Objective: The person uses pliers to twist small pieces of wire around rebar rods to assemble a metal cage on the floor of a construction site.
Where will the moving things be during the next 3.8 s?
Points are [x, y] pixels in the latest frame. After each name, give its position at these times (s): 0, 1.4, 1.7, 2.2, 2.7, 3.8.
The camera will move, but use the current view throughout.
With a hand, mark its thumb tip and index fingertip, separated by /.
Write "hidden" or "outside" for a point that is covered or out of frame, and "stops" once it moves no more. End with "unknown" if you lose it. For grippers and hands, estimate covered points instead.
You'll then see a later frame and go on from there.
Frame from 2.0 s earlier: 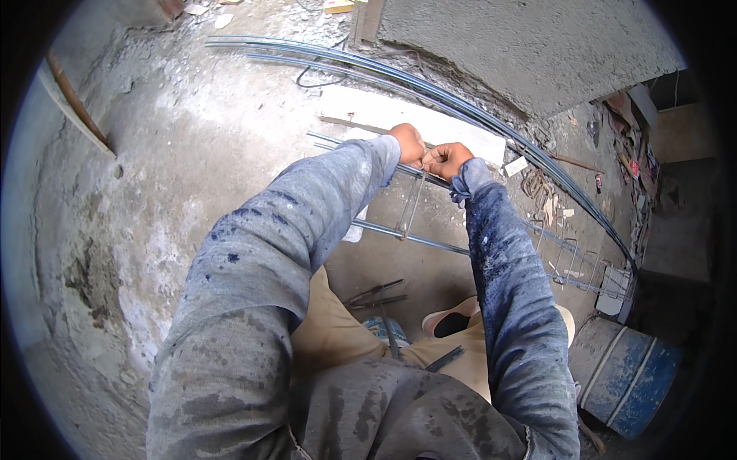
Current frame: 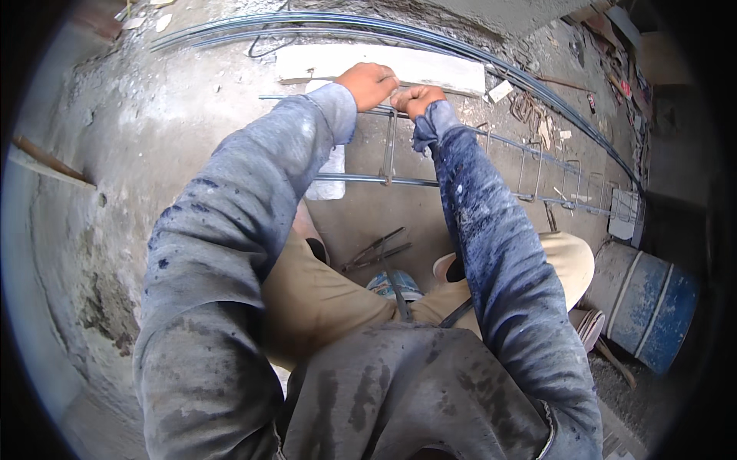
long-handled steel pliers: [373, 253] [394, 234] [373, 209] [470, 91] [448, 59] [460, 37]
left hand: [397, 89]/[397, 86] [376, 66]/[379, 55] [391, 50]/[395, 43] [375, 33]/[379, 22] [383, 31]/[388, 24] [401, 53]/[404, 46]
right hand: [396, 103]/[395, 105] [371, 257]/[377, 251] [377, 228]/[375, 222] [479, 82]/[480, 45] [442, 41]/[439, 15] [447, 44]/[438, 11]

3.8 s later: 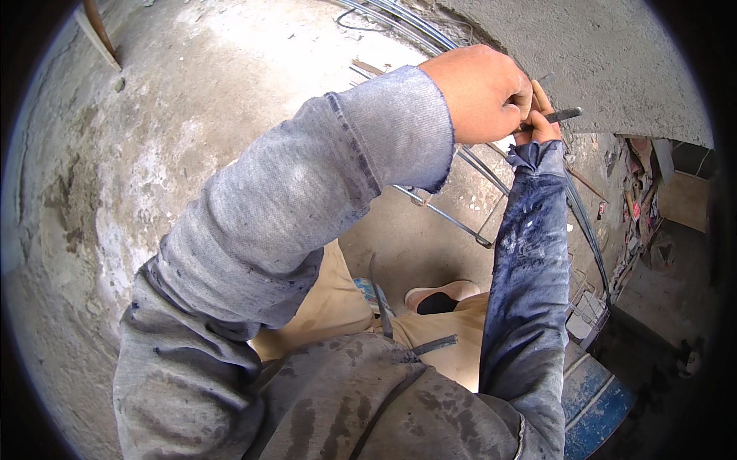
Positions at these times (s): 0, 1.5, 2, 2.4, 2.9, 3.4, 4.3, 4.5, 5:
long-handled steel pliers: [541, 117] [507, 114] [506, 103] [496, 111] [485, 120] [474, 128] hidden hidden [473, 128]
left hand: [512, 113]/[513, 107] [445, 128]/[458, 110] [492, 129]/[473, 114] [508, 112]/[497, 119] [504, 118]/[498, 112] [504, 123]/[494, 115] [506, 112]/[499, 112] [513, 109]/[522, 108] [495, 129]/[486, 114]
right hand: [524, 115]/[530, 82] [532, 77]/[519, 81] [524, 66]/[511, 66] [513, 61]/[501, 57] [502, 36]/[529, 58] [523, 48]/[520, 54] [519, 54]/[529, 68] [512, 38]/[531, 63] [529, 53]/[528, 57]

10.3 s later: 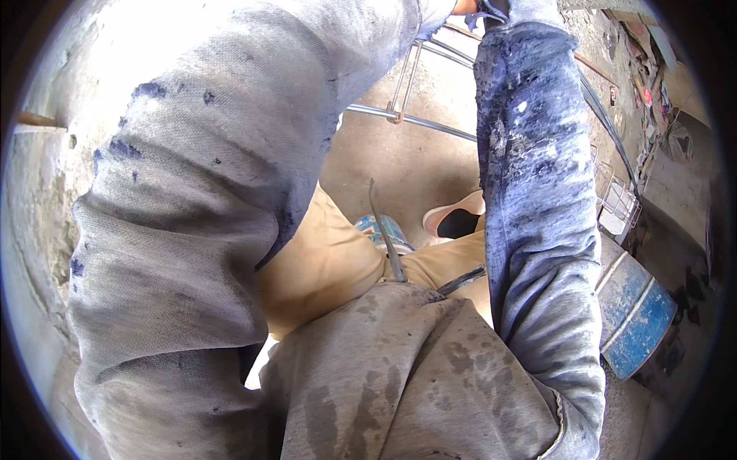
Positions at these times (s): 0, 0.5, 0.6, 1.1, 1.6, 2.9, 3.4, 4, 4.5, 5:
long-handled steel pliers: hidden hidden [593, 21] [491, 162] [413, 159] [359, 178] hidden hidden hidden hidden
thin bent wire strands: hidden hidden hidden hidden [523, 248] [523, 248] [523, 248] [518, 244] [511, 279] [511, 275]
left hand: outside [525, 4]/outside [535, 17]/outside [452, 149]/[498, 132] [394, 166]/[408, 166] [354, 186]/[368, 177] [334, 189]/[347, 178] [331, 191]/[341, 181] [334, 189]/[343, 180] [325, 187]/[334, 178]

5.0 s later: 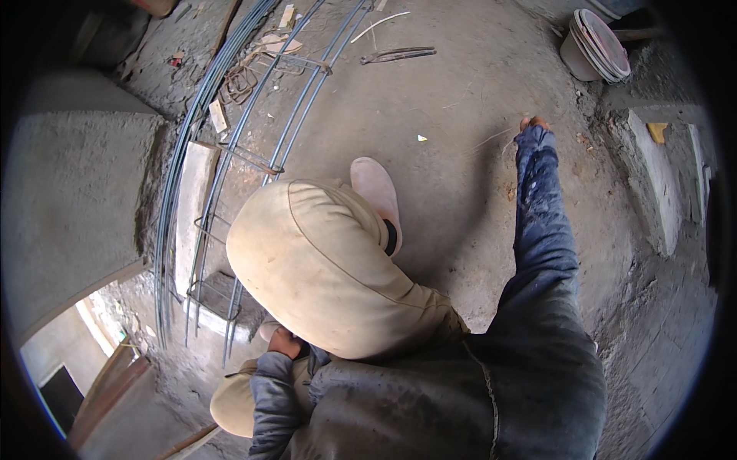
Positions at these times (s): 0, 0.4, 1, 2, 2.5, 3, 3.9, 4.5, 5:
long-handled steel pliers: hidden hidden hidden [230, 387] [267, 371] [269, 443] [606, 302] [675, 252] [673, 288]
blue and white bucket: hidden hidden hidden [307, 327] [383, 320] [353, 265] [535, 113] [540, 137] [538, 140]
thin bent wire strands: [507, 135] [495, 117] [456, 157] hidden hidden hidden hidden hidden hidden
left hand: [301, 333]/[301, 322] [304, 333]/[305, 321] [302, 332]/[300, 320] [231, 386]/[227, 371] [270, 391]/[273, 383] outside/[272, 459] [654, 313]/[608, 348] [688, 245]/[682, 263] [686, 270]/[674, 294]
right hand: [525, 120]/[531, 124] [494, 112]/[505, 106] [451, 150]/[453, 151] [311, 304]/[318, 299] [391, 319]/[389, 303] [414, 292]/[424, 263] [548, 95]/[531, 91] [518, 111]/[499, 109] [486, 92]/[477, 92]

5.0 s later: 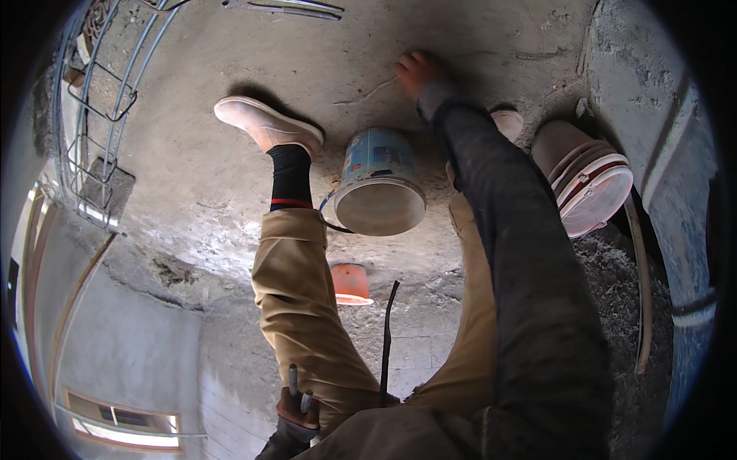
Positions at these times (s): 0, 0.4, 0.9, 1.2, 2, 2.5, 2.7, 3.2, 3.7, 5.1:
long-handled steel pliers: [298, 392] [285, 390] [284, 394] [283, 391] [252, 373] [356, 163] [434, 59] hidden hidden hidden
rebar cage: [115, 75] [115, 75] [115, 75] [115, 75] [115, 75] [115, 75] [115, 75] [115, 75] outside outside
left hand: [314, 398]/[299, 393] [298, 397]/[285, 393] [298, 398]/[283, 393] [297, 398]/[283, 392] [259, 391]/[250, 380] [286, 211]/[300, 133] [403, 101]/[408, 71] unknown
right hand: [404, 75]/[396, 65] [522, 52]/[527, 37] [452, 69]/[449, 57] [443, 123]/[441, 93] [550, 264]/[559, 232] [633, 197]/[650, 166] unknown

